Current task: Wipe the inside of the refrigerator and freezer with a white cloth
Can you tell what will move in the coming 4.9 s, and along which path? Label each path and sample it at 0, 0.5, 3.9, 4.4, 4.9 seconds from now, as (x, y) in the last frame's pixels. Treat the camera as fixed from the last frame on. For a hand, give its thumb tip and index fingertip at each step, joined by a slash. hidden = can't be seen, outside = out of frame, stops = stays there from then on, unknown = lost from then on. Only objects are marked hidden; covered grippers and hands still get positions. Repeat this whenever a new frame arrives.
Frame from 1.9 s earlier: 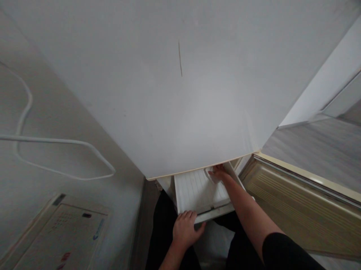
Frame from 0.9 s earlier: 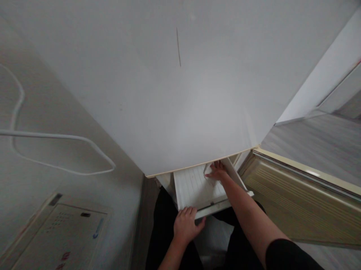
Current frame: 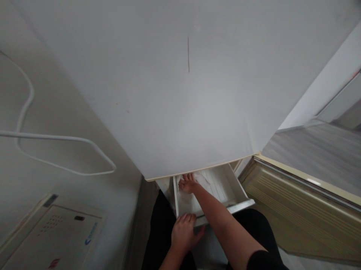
white cloth: (186, 182) (203, 179) (175, 188) hidden hidden
right hand: (179, 185)/(179, 180) (200, 171)/(205, 163) (171, 176)/(170, 173) unknown

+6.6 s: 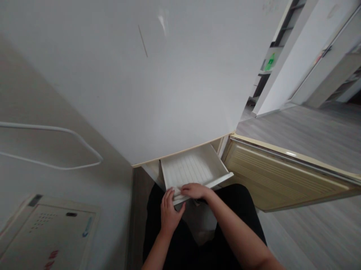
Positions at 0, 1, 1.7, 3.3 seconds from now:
white cloth: (179, 192) (214, 177) (175, 197) hidden
left hand: (181, 203)/(174, 192) (178, 202)/(171, 192) (171, 204)/(166, 194) (175, 200)/(172, 193)
right hand: (182, 193)/(182, 195) (209, 188)/(211, 178) (175, 213)/(173, 199) unknown

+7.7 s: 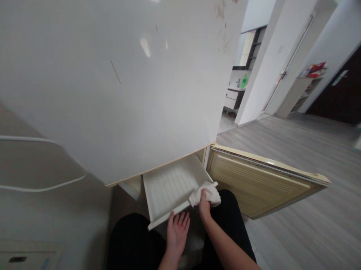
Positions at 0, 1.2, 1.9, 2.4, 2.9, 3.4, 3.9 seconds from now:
white cloth: (205, 194) (189, 196) (188, 196) (186, 208) (180, 200) (176, 201) (177, 206)
white plastic freezer drawer: (175, 189) (172, 169) (171, 169) hidden hidden hidden hidden
white plastic freezer drawer: hidden (182, 180) (177, 178) (179, 191) (180, 189) stops
left hand: (175, 212)/(178, 212) (172, 177)/(172, 177) (172, 181)/(174, 181) (178, 212)/(182, 209) (178, 209)/(173, 205) (177, 208)/(178, 206) (177, 209)/(174, 207)
right hand: (204, 190)/(201, 192) (183, 195)/(181, 195) (186, 189)/(182, 191) (173, 212)/(174, 213) (183, 198)/(175, 201) (177, 206)/(168, 211) (178, 204)/(170, 209)

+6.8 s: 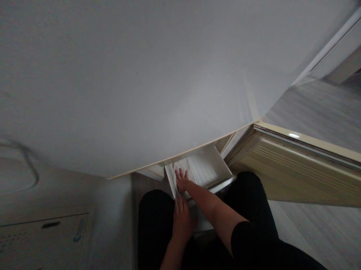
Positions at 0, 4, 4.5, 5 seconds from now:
left hand: (194, 215)/(187, 198) (204, 214)/(201, 197) (201, 218)/(201, 206) (201, 213)/(200, 208)

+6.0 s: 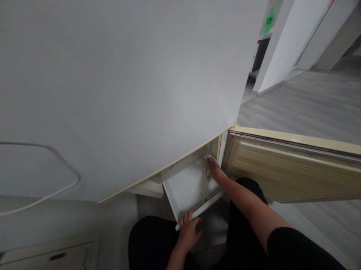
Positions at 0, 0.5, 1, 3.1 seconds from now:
white cloth: (208, 165) (209, 167) hidden (212, 197)
left hand: (202, 231)/(202, 223) (206, 230)/(203, 221) (205, 226)/(202, 220) (195, 231)/(188, 211)

